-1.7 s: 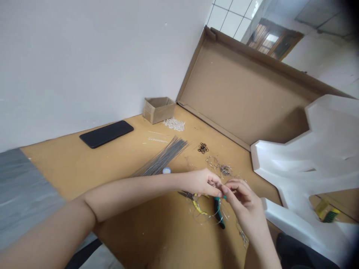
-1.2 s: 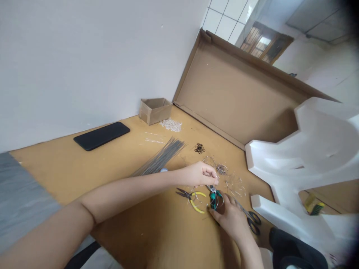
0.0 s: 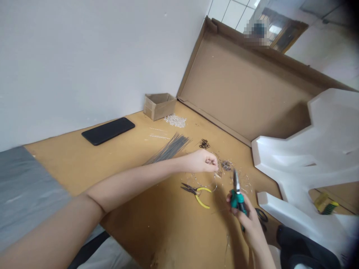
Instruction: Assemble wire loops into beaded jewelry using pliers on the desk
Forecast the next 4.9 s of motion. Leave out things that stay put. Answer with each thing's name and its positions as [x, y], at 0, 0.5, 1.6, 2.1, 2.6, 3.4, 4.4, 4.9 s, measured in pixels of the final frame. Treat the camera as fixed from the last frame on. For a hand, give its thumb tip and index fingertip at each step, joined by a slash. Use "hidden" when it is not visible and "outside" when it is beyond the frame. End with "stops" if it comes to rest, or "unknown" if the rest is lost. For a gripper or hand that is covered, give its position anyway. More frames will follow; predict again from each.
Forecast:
green-handled pliers: [237, 199] [229, 200] [230, 204] [230, 205] [230, 205] [232, 205] [235, 206] [243, 205]
beaded wire loops: [204, 179] [202, 180] [203, 184] [204, 184] [204, 184] [206, 184] [208, 184] [219, 177]
left hand: [218, 171]/[214, 172] [215, 173]/[211, 176] [217, 176]/[213, 178] [219, 176]/[215, 178] [218, 176]/[214, 177] [221, 175]/[216, 178] [222, 174]/[218, 175] [218, 168]/[220, 165]
right hand: [231, 206]/[229, 194] [228, 211]/[226, 196] [234, 217]/[228, 201] [231, 218]/[223, 202] [232, 219]/[225, 203] [233, 218]/[226, 204] [238, 221]/[231, 206] [243, 216]/[238, 205]

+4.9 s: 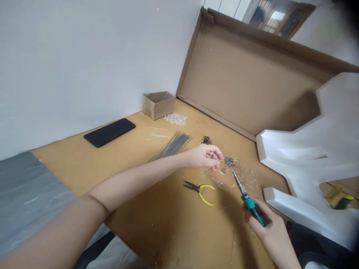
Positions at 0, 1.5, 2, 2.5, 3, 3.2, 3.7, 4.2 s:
green-handled pliers: [248, 202] [245, 202] [245, 201] [247, 194] [246, 187] [246, 187] [247, 190] [246, 190]
beaded wire loops: [221, 173] [218, 174] [219, 174] [216, 178] [214, 180] [213, 180] [211, 183] [209, 183]
left hand: [220, 165]/[222, 161] [215, 161]/[217, 162] [220, 160]/[219, 161] [225, 164]/[221, 164] [223, 162]/[220, 164] [221, 163]/[218, 164] [218, 167]/[216, 167] [216, 167]/[215, 168]
right hand: [247, 213]/[243, 202] [244, 212]/[239, 202] [244, 212]/[241, 198] [247, 206]/[246, 190] [248, 195]/[245, 180] [249, 195]/[246, 180] [251, 199]/[246, 184] [249, 199]/[246, 185]

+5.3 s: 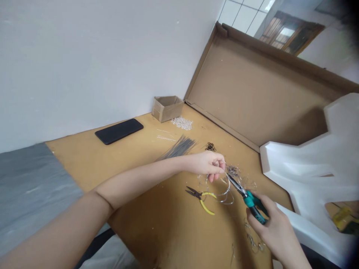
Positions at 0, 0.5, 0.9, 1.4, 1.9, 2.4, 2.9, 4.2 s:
green-handled pliers: [248, 199] [221, 197] [220, 198] stops
beaded wire loops: [217, 186] [218, 185] [218, 190] [221, 194] [233, 191] [232, 190] [232, 190] [231, 187]
left hand: [223, 173]/[222, 171] [225, 169]/[224, 170] [228, 171]/[225, 175] [230, 175]/[229, 179] [227, 174]/[225, 174] [228, 174]/[226, 175] [226, 173]/[226, 174] [226, 171]/[226, 172]
right hand: [251, 210]/[249, 193] [222, 203]/[222, 192] [219, 202]/[220, 190] [241, 186]/[235, 191] [255, 188]/[248, 192] [252, 188]/[245, 188] [251, 189]/[245, 188] [252, 189]/[243, 184]

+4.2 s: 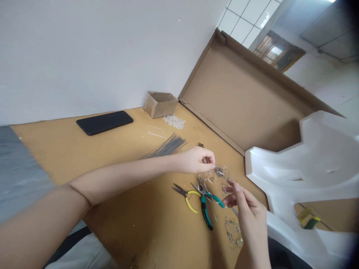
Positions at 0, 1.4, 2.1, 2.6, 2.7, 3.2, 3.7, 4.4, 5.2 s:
beaded wire loops: [216, 185] [216, 185] [218, 182] [218, 183] [218, 183] [215, 198] [211, 201] [210, 198] [210, 197]
left hand: [213, 169]/[213, 170] [213, 168]/[212, 168] [214, 163]/[211, 162] [214, 164]/[210, 164] [212, 167]/[210, 166] [219, 174]/[216, 171] [219, 183]/[212, 183] [218, 179]/[211, 179] [220, 177]/[211, 176]
right hand: [235, 187]/[228, 183] [234, 186]/[227, 183] [233, 186]/[229, 184] [237, 186]/[231, 183] [237, 186]/[232, 184] [230, 188]/[221, 191] [222, 187]/[216, 194] [226, 187]/[219, 193] [228, 189]/[218, 192]

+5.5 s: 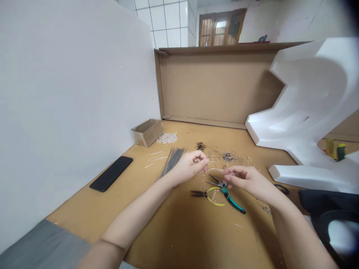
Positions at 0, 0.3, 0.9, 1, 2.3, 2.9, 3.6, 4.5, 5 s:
beaded wire loops: [214, 185] [216, 184] [217, 187] [217, 187] [217, 187] [216, 185] [214, 179] [201, 216] [200, 215]
left hand: [210, 161]/[206, 165] [209, 162]/[206, 164] [213, 168]/[212, 169] [213, 167]/[211, 168] [212, 173]/[212, 174] [211, 162]/[209, 170] [210, 164]/[208, 168] [202, 201]/[201, 205] [203, 186]/[207, 188]
right hand: [225, 177]/[222, 178] [227, 170]/[226, 178] [225, 172]/[222, 178] [225, 172]/[223, 178] [226, 170]/[224, 176] [226, 169]/[224, 174] [229, 165]/[225, 168] [244, 194]/[244, 195] [212, 195]/[215, 196]

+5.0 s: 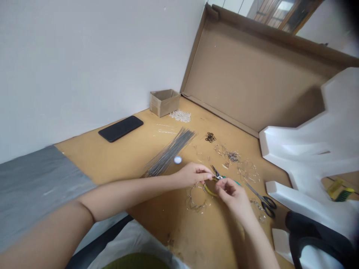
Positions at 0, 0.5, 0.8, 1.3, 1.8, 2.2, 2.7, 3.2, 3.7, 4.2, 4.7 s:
green-handled pliers: [220, 178] [221, 183] [223, 182] [224, 181] [222, 187] [222, 188] [224, 187] [223, 187] [220, 172] [224, 182] [219, 190]
small wire pin: [215, 178] [205, 169] [207, 170] [210, 163] [212, 168] [211, 168] [210, 168] [210, 167] [201, 159] [203, 156] [207, 167]
left hand: [211, 176]/[212, 178] [206, 167]/[204, 168] [207, 171]/[206, 174] [205, 166]/[210, 168] [206, 172]/[212, 173] [206, 171]/[212, 173] [205, 170]/[211, 173] [204, 170]/[211, 173] [199, 160]/[204, 164] [200, 156]/[205, 158] [202, 168]/[208, 170]
right hand: [216, 186]/[217, 188] [225, 197]/[230, 178] [228, 193]/[226, 177] [225, 193]/[216, 182] [223, 197]/[215, 188] [221, 197]/[214, 190] [219, 198]/[217, 190] [218, 195]/[216, 190] [224, 178]/[226, 169] [218, 189]/[217, 181] [216, 200]/[212, 196]

